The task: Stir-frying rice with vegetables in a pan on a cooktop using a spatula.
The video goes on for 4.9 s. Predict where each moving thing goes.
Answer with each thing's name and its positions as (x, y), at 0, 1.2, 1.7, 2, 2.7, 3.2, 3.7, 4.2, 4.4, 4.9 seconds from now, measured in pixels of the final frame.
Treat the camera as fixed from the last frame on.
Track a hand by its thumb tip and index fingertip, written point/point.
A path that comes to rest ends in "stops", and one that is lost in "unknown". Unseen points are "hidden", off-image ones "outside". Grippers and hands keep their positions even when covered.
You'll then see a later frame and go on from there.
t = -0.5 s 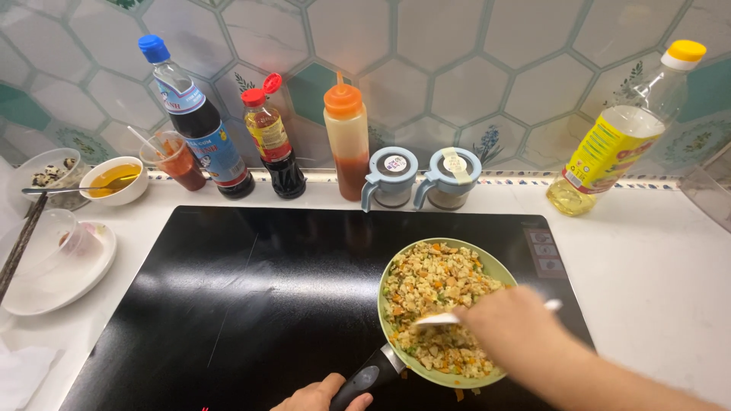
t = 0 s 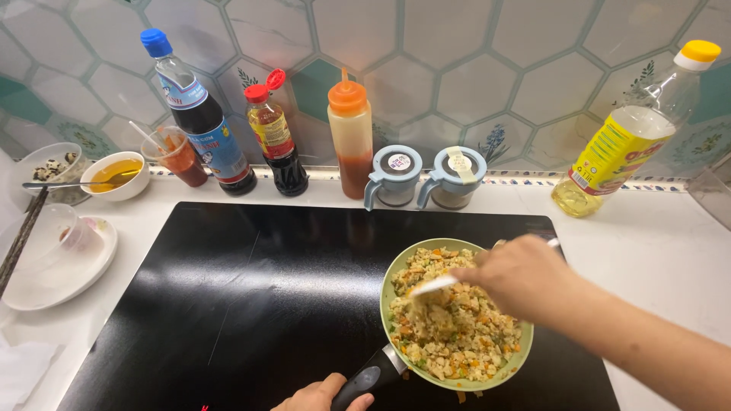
white plastic rice spatula: (457, 276) (474, 334) (476, 341) (482, 331) (510, 289) (489, 290) (488, 304) (479, 271) (470, 263) (484, 304)
right hand: (487, 281)/(450, 273) (504, 346)/(476, 322) (505, 350)/(473, 327) (509, 341)/(481, 319) (531, 305)/(523, 289) (503, 299)/(497, 285) (513, 320)/(491, 293) (504, 284)/(475, 260) (495, 279)/(459, 257) (512, 313)/(477, 290)

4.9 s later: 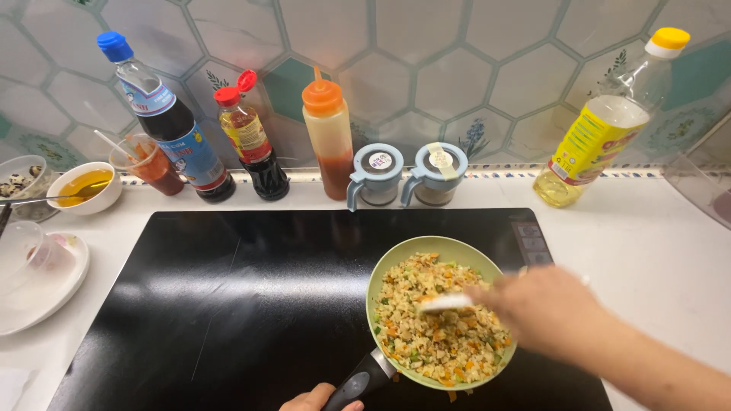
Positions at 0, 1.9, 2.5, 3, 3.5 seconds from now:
white plastic rice spatula: (468, 299) (473, 260) (494, 321) (469, 280) (510, 311)
right hand: (496, 307)/(461, 286) (508, 279)/(475, 248) (511, 327)/(520, 330) (484, 280)/(494, 284) (538, 342)/(540, 318)

